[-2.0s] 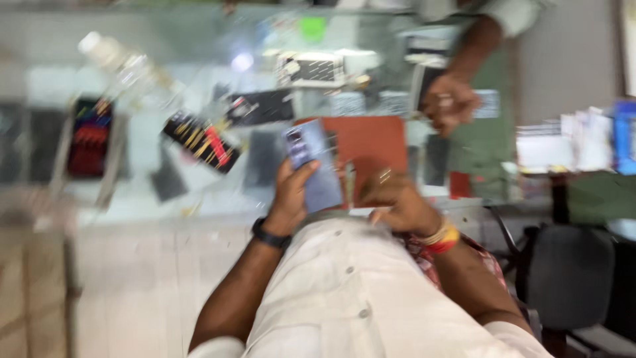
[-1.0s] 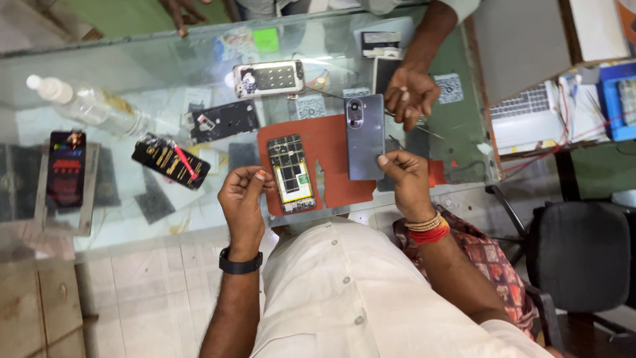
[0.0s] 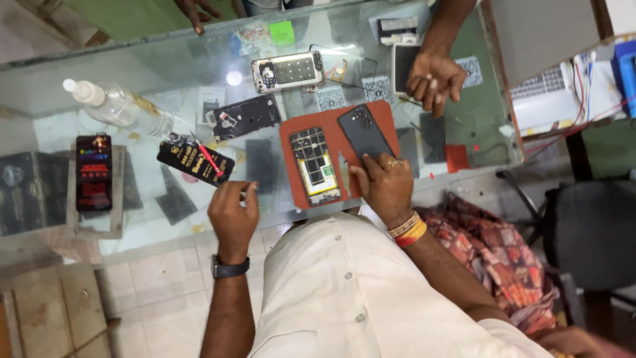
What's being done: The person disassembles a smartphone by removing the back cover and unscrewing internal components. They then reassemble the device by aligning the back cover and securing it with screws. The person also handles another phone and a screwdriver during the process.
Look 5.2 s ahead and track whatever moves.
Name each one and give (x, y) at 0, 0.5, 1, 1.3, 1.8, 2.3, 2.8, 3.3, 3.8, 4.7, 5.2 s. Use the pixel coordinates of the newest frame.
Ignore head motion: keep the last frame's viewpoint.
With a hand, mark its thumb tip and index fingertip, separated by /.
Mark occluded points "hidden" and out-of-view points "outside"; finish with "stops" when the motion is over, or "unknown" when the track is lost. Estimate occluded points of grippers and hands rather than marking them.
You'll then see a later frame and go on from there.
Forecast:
left hand: (253, 184)/(248, 188) (264, 190)/(259, 191) (266, 191)/(261, 189) (266, 192)/(261, 190) (266, 191)/(261, 190) (266, 193)/(261, 191) (265, 192)/(261, 189) (321, 148)/(332, 113) (335, 141)/(346, 109) (286, 176)/(284, 160) (319, 166)/(313, 147)
right hand: (355, 164)/(364, 152) (346, 159)/(355, 142) (350, 152)/(353, 143) (349, 146)/(355, 140) (348, 147)/(351, 141) (356, 142)/(363, 136) (345, 146)/(352, 137) (343, 143)/(345, 136) (373, 135)/(372, 131) (373, 171)/(392, 150) (403, 146)/(392, 150)

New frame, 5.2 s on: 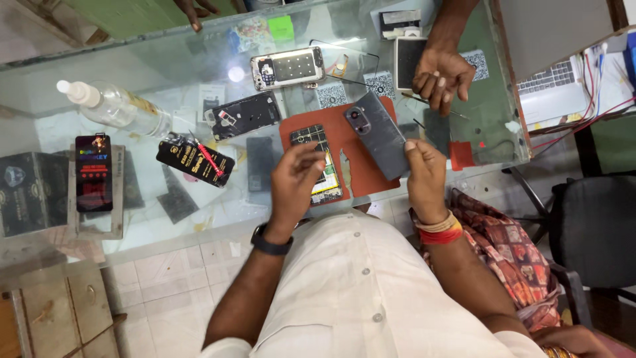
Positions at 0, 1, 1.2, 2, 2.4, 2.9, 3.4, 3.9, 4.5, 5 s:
blue-grey smartphone: (379, 135) (372, 162) (370, 160) (400, 131) (370, 129) (368, 141) stops
left hand: (321, 164)/(315, 144) (350, 145)/(356, 140) (348, 146)/(352, 139) (265, 164)/(264, 158) (258, 178)/(252, 173) (267, 182)/(263, 177) (267, 182)/(265, 177) (269, 181)/(267, 176) (274, 181)/(270, 175) (336, 189)/(318, 156)
right hand: (408, 143)/(397, 147) (395, 145)/(388, 148) (391, 145)/(382, 147) (412, 120)/(414, 122) (360, 130)/(367, 138) (377, 130)/(377, 129) (356, 134)/(359, 137) (355, 134)/(358, 134) (364, 140)/(371, 136) (357, 161)/(383, 126)

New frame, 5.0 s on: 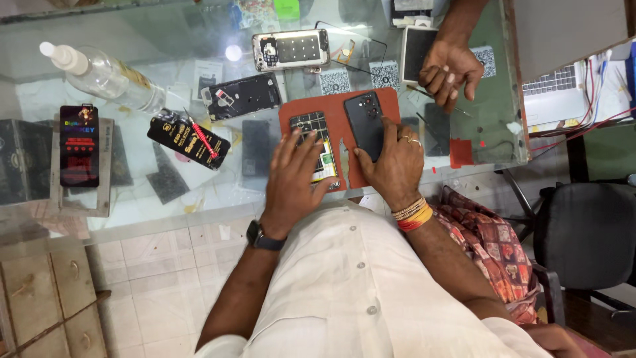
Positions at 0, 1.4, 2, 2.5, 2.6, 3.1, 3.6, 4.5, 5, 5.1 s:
blue-grey smartphone: (369, 127) (454, 98) (449, 84) (461, 77) (467, 73) (466, 47) hidden hidden hidden hidden
opened phone with yellow-edged battery: (314, 151) (317, 151) (322, 149) (330, 151) (338, 168) (305, 256) (257, 257) (356, 264) (341, 211) (333, 200)
left hand: (334, 178)/(317, 143) (331, 164)/(308, 133) (339, 149)/(287, 118) (350, 156)/(305, 121) (357, 176)/(313, 139) (322, 252)/(295, 220) (269, 268)/(277, 224) (386, 259)/(381, 229) (314, 225)/(313, 216) (291, 227)/(285, 225)
right hand: (357, 151)/(386, 117) (482, 113)/(449, 92) (482, 92)/(449, 77) (496, 81)/(456, 69) (500, 77)/(457, 64) (501, 50)/(458, 52) (349, 199)/(336, 191) (354, 259)/(353, 251) (338, 192)/(337, 189) (337, 177)/(332, 172)

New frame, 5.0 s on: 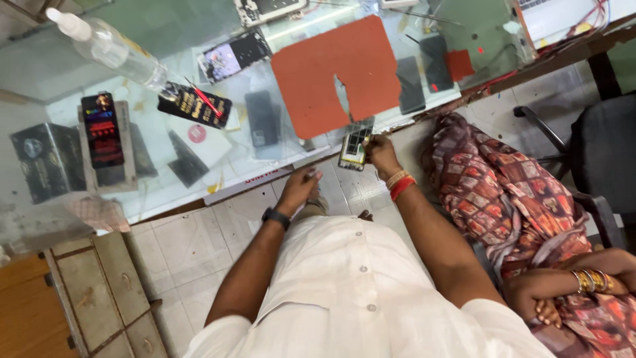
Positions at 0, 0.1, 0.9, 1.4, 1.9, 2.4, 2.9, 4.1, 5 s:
silver-edged phone chassis: (270, 6) (270, 6) (270, 6) (270, 6) (270, 6) outside outside (334, 65) (334, 65)
red screwdriver: (206, 100) (206, 100) (206, 100) (206, 100) (206, 100) (206, 100) (206, 85) hidden hidden
left hand: (332, 162)/(330, 158) (310, 172)/(305, 176) (260, 192)/(251, 191) (261, 219)/(261, 228) (289, 109)/(282, 101) (230, 130)/(220, 137) (216, 81)/(189, 80) (310, 134)/(297, 104) (295, 118)/(293, 109)
right hand: (350, 125)/(348, 125) (346, 112)/(340, 110) (314, 82)/(307, 72) (355, 144)/(359, 133) (395, 123)/(393, 118) (265, 16)/outside (270, 9)/outside (312, 129)/(287, 117) (403, 88)/(423, 81)

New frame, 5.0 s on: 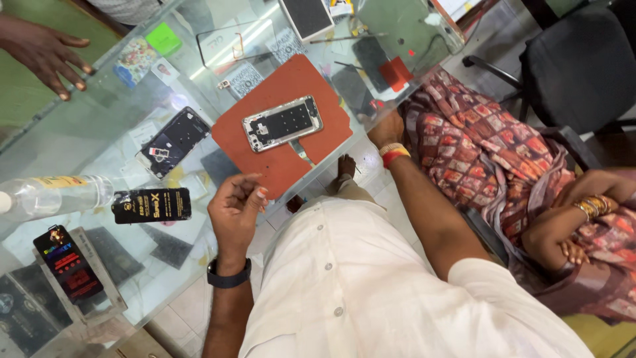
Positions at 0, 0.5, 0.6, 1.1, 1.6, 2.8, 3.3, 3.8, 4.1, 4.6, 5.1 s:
red screwdriver: hidden hidden hidden hidden (445, 163) (213, 21) (235, 30) (245, 39) (242, 39) (199, 71) (335, 75)
black smartphone with photo wallpaper: hidden hidden hidden (378, 122) (421, 144) (94, 109) stops
left hand: (263, 188)/(258, 178) (254, 188)/(248, 182) (257, 185)/(251, 179) (262, 175)/(257, 167) (274, 170)/(269, 163) (219, 241)/(210, 237) (224, 223)/(214, 219) (230, 233)/(222, 229) (236, 233)/(227, 230) (265, 227)/(253, 222) (283, 189)/(272, 188)
right hand: (356, 106)/(372, 93) (333, 95)/(361, 75) (332, 96)/(364, 73) (361, 124)/(387, 101) (414, 168)/(444, 139) (215, 41)/(208, 28) (234, 43)/(232, 32) (243, 49)/(244, 40) (239, 51)/(240, 41) (202, 84)/(200, 75) (333, 80)/(336, 53)

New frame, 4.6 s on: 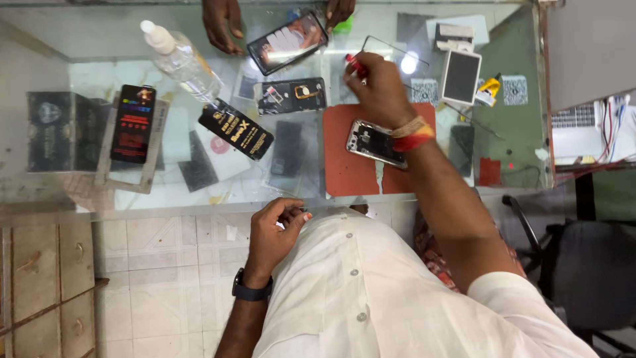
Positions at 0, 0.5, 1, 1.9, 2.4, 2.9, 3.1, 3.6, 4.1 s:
red screwdriver: (356, 66) (449, 144) (445, 141) (434, 132) (430, 130) (425, 129) hidden hidden hidden
left hand: (308, 215)/(301, 204) (343, 196)/(336, 188) (395, 171)/(404, 135) (399, 169)/(405, 136) (398, 166)/(404, 135) (396, 168)/(402, 137) (395, 165)/(402, 133) (399, 161)/(403, 129) (397, 169)/(400, 138)
right hand: (347, 76)/(350, 68) (442, 145)/(464, 129) (440, 143)/(468, 123) (428, 133)/(448, 117) (418, 131)/(436, 116) (428, 132)/(429, 115) (431, 126)/(427, 105) stops

